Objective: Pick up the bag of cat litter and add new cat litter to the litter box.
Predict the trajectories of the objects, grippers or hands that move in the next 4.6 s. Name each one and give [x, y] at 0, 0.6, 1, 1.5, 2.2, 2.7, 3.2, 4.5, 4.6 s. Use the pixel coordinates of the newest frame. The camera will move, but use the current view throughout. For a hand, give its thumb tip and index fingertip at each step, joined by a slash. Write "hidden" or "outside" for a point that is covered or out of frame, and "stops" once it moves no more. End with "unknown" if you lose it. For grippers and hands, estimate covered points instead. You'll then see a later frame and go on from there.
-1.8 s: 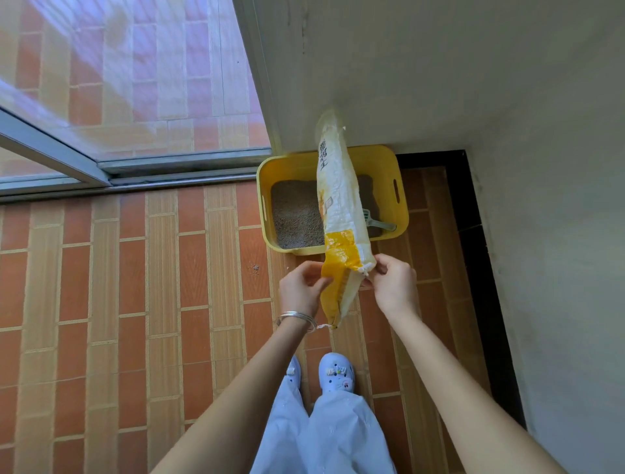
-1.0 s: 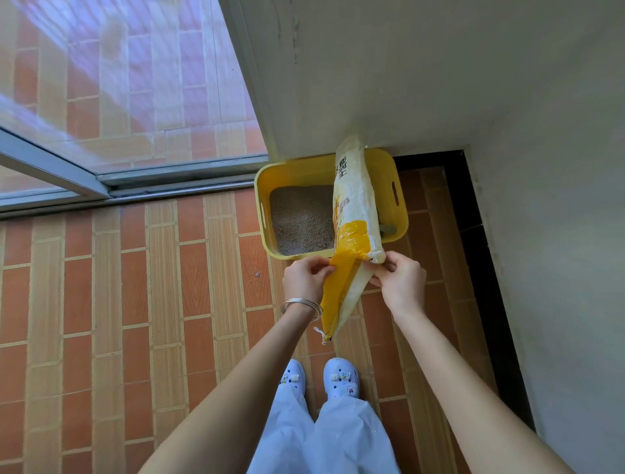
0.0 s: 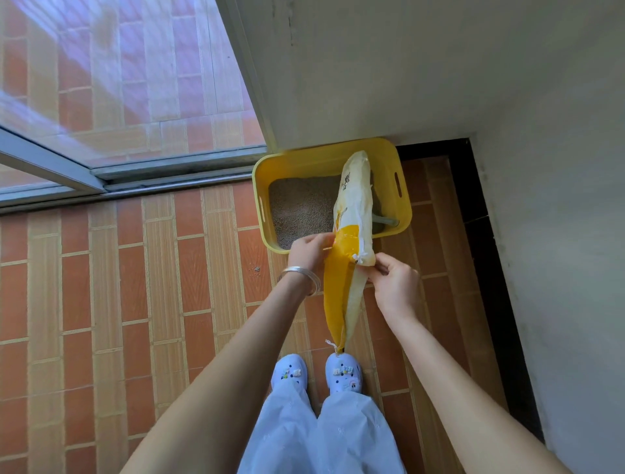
yellow and white cat litter bag: [352, 242] [337, 240] [336, 221] [340, 215] [336, 249] [334, 247] [332, 278] [341, 250] [342, 256]
left hand: [331, 243]/[339, 239] [342, 241]/[336, 236] [342, 256]/[339, 253] [343, 265]/[342, 264] [341, 196]/[334, 196] [333, 225]/[335, 225] [348, 263]/[343, 252] [337, 253]/[339, 250] [340, 259]/[340, 257]
right hand: [361, 262]/[361, 272] [352, 284]/[348, 272] [344, 218]/[347, 217] [347, 229]/[347, 224] [344, 255]/[339, 246] [356, 214]/[353, 210] [347, 218]/[350, 219] [354, 220]/[352, 216] [346, 225]/[352, 222]

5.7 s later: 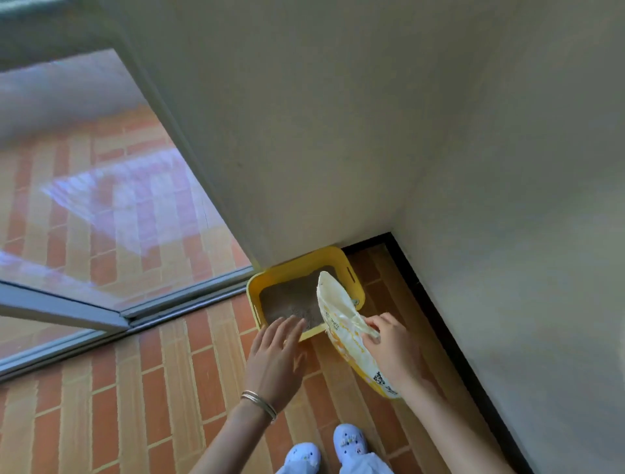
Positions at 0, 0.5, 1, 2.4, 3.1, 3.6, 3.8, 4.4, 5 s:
yellow and white cat litter bag: [350, 334] [407, 371] outside hidden hidden hidden hidden hidden hidden
left hand: [305, 365]/[304, 327] [368, 363]/[363, 315] outside unknown
right hand: [366, 330]/[364, 320] [467, 430]/[467, 403] outside unknown

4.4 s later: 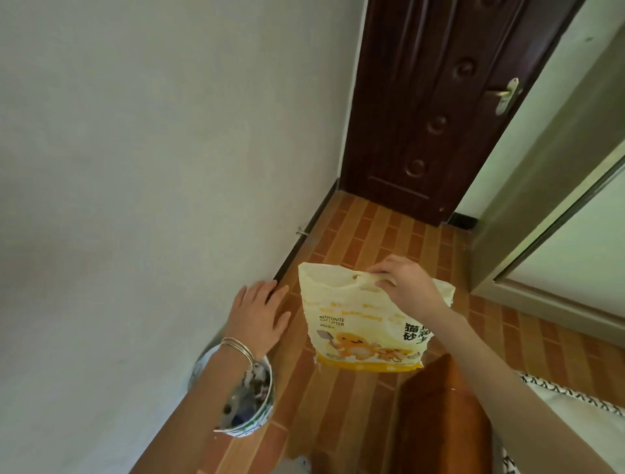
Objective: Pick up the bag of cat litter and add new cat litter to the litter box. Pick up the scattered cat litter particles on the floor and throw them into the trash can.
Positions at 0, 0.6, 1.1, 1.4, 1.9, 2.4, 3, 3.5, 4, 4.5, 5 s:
yellow and white cat litter bag: [368, 319] [374, 244] [375, 195] [366, 176] [347, 170] [339, 191] [325, 215] [328, 216] [328, 216] hidden hidden
left hand: [287, 311]/[280, 297] [318, 231]/[309, 231] [337, 182]/[326, 185] [331, 164]/[322, 174] [325, 169]/[317, 163] [338, 173]/[328, 178] [325, 212]/[315, 212] [335, 163]/[321, 161] [376, 153]/[360, 158] [427, 222]/[415, 240] [440, 312]/[432, 344]
right hand: [378, 278]/[368, 268] [378, 199]/[370, 196] [379, 157]/[372, 156] [368, 142]/[363, 140] [350, 141]/[345, 140] [343, 166]/[339, 167] [325, 194]/[320, 194] [331, 145]/[321, 142] [361, 139]/[346, 140] [393, 205]/[382, 213] [388, 300]/[382, 316]

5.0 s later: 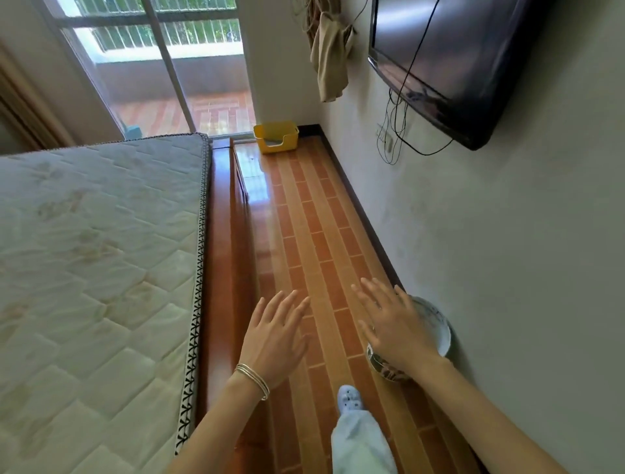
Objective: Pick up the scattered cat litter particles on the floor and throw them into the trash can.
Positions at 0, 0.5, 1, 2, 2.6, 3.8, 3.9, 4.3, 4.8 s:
left hand: [309, 336]/[305, 306] [311, 194]/[303, 183] [274, 129]/[270, 123] [252, 79]/[248, 79] [232, 63]/[230, 62] [238, 113]/[235, 116] [241, 127]/[238, 129] [247, 157]/[245, 157] [246, 156]/[243, 154]
right hand: [361, 324]/[356, 287] [340, 193]/[333, 170] [301, 131]/[295, 116] [267, 69]/[265, 69] [251, 58]/[250, 60] [249, 117]/[244, 114] [251, 130]/[247, 127] [256, 157]/[252, 154] [252, 161]/[250, 158]

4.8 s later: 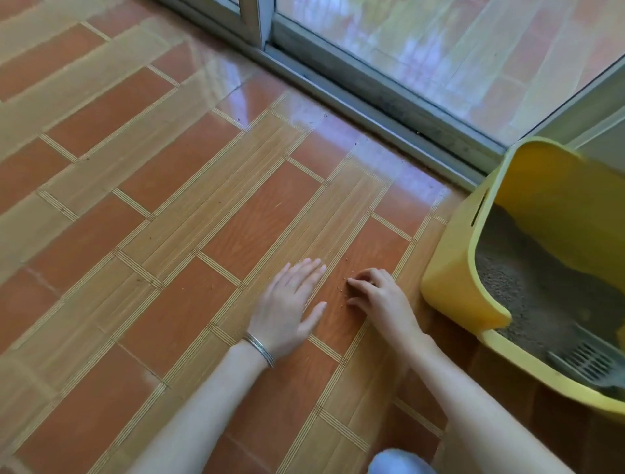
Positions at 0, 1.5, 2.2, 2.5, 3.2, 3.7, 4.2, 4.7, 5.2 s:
bunch of gray cat litter granules: [349, 286] [297, 310] [298, 328] [293, 326] [297, 329] [310, 338] [307, 323] [300, 327] [297, 332]
left hand: [326, 300]/[325, 266] [297, 288]/[317, 278] [296, 294]/[318, 286] [293, 295]/[315, 286] [296, 299]/[317, 290] [310, 303]/[331, 297] [307, 292]/[328, 285] [302, 297]/[323, 290] [299, 300]/[320, 293]
right hand: [352, 303]/[352, 282] [351, 263]/[348, 254] [367, 303]/[366, 295] [349, 292]/[350, 281] [348, 291]/[349, 292] [337, 296]/[338, 296] [385, 266]/[382, 261] [358, 290]/[356, 288] [349, 299]/[352, 288]

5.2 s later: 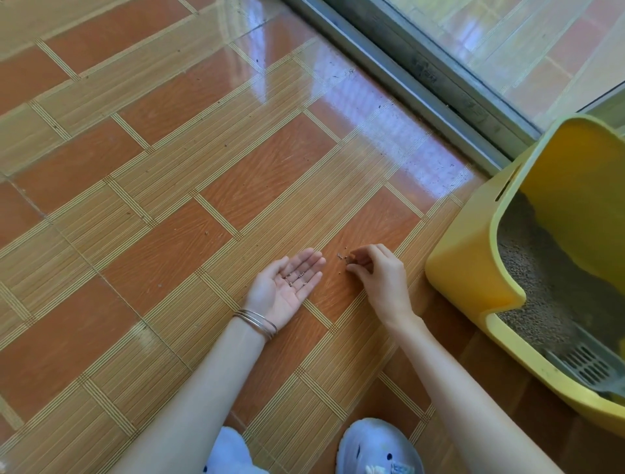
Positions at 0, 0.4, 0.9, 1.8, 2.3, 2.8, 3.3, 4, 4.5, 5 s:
right hand: [349, 266]/[353, 255] [343, 260]/[343, 257] [345, 255]/[348, 259] [345, 259]/[341, 257] [366, 275]/[365, 265] [347, 274]/[354, 256] [347, 265]/[348, 266] [340, 262]/[340, 262] [365, 274]/[368, 267] [347, 264]/[350, 261]

